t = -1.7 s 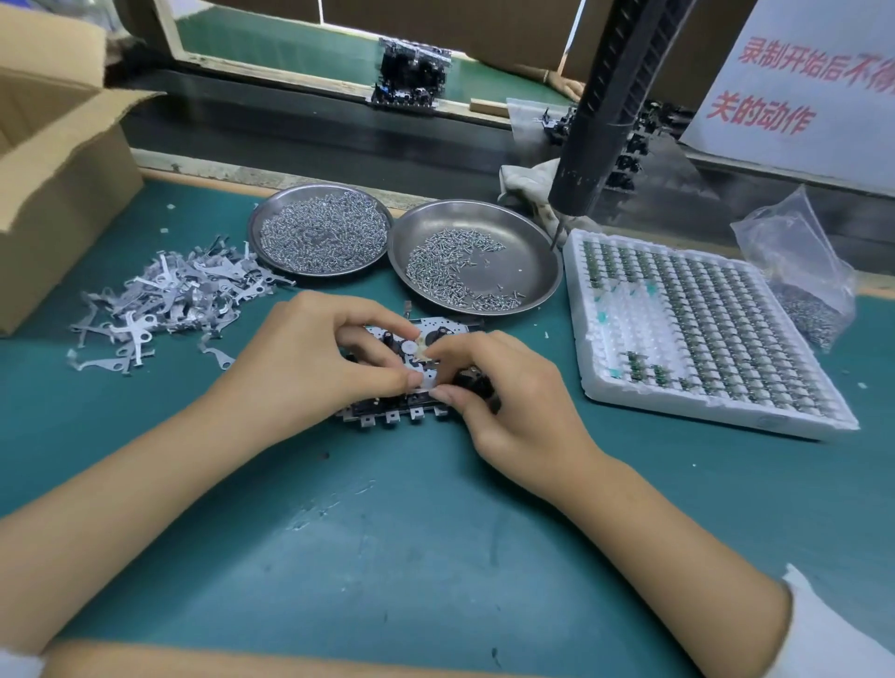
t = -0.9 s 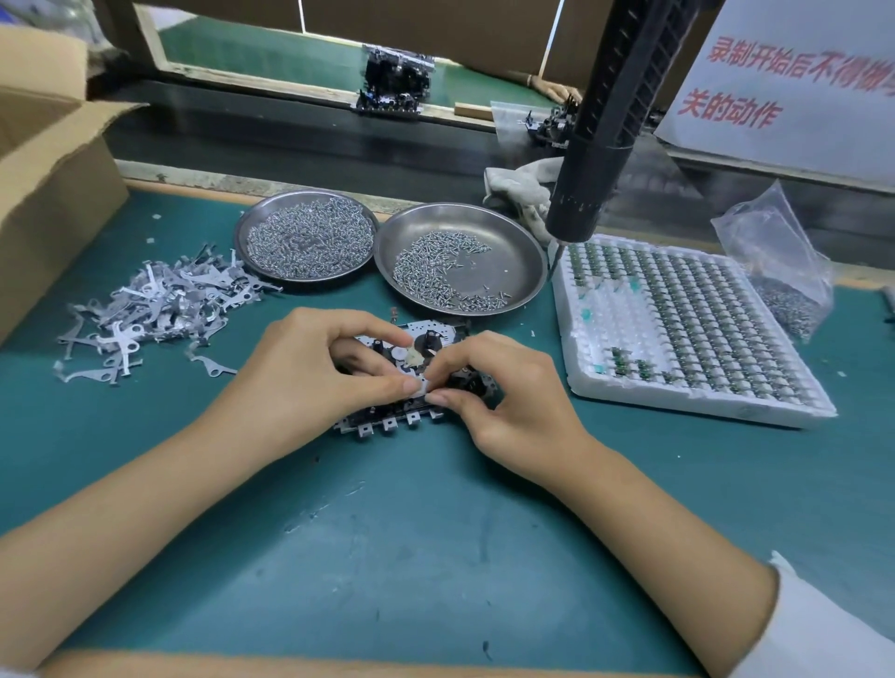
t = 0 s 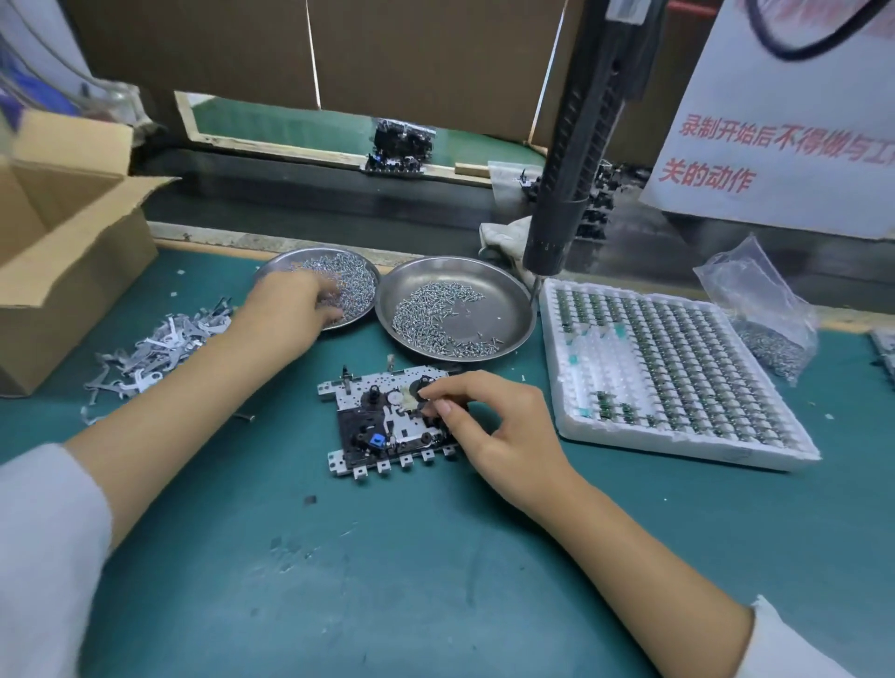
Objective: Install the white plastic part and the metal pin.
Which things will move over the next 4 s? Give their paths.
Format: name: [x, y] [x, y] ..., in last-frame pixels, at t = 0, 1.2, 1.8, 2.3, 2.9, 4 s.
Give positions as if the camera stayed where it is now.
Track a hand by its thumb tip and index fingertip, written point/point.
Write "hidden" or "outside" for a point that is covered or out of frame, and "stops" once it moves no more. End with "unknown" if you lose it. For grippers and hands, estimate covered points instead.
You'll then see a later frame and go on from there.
left hand: [338, 309]/[337, 285] [374, 313]/[375, 300] [410, 336]/[407, 316] [430, 356]/[419, 319] [425, 347]/[423, 320] [414, 341]/[410, 318]
right hand: [443, 401]/[422, 392] [484, 335]/[478, 331] [446, 322]/[452, 297] [431, 344]/[440, 323] [435, 333]/[434, 316] [602, 306]/[572, 304]

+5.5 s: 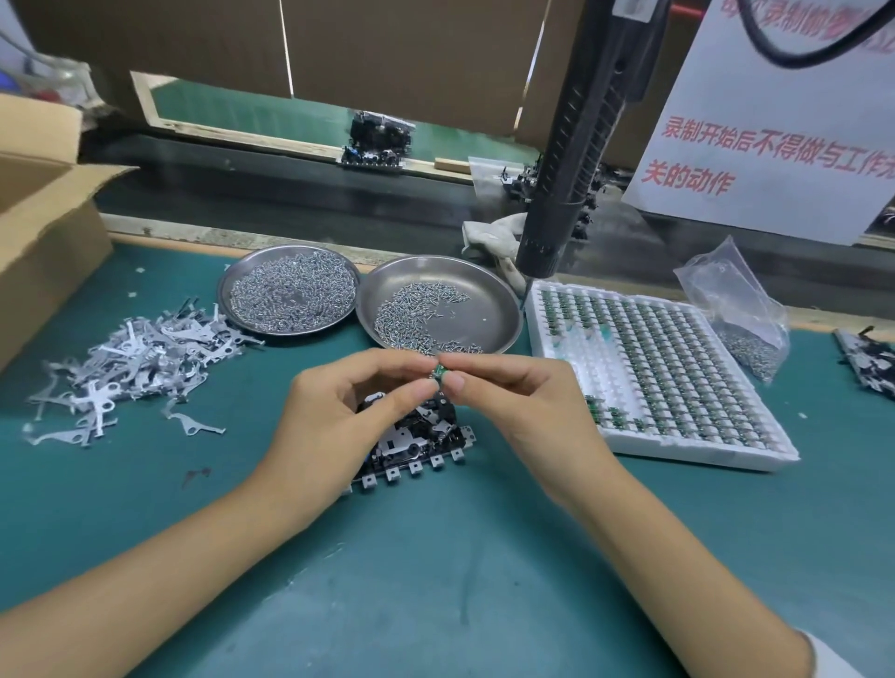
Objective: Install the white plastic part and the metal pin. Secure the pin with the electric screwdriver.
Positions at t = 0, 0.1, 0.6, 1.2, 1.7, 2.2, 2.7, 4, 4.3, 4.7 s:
black electric screwdriver: [585, 115] [585, 115] [585, 115] [585, 115] [585, 115] [585, 115] [572, 78] [483, 211] [489, 207] [506, 202]
black and silver cassette mechanism: [406, 432] [406, 432] [406, 432] [406, 432] [382, 432] [381, 433] [394, 422] [376, 430] [375, 431] [385, 428]
small green and silver component: [438, 373] [439, 375] [425, 379] [394, 449] [388, 453] [398, 442] [402, 441] [387, 450] [386, 450] [398, 447]
left hand: [433, 389]/[440, 366] [434, 390]/[444, 369] [434, 386]/[430, 337] [364, 369]/[383, 364] [397, 469]/[402, 420] [402, 463]/[408, 420] [402, 468]/[404, 440] [399, 461]/[399, 442] [399, 462]/[395, 441] [397, 461]/[404, 434]
right hand: [442, 380]/[434, 357] [443, 379]/[436, 354] [432, 385]/[419, 368] [401, 450]/[392, 440] [403, 456]/[388, 445] [422, 429]/[405, 415] [503, 147]/[599, 85] [393, 272]/[439, 266] [398, 275]/[439, 270] [421, 271]/[454, 269]

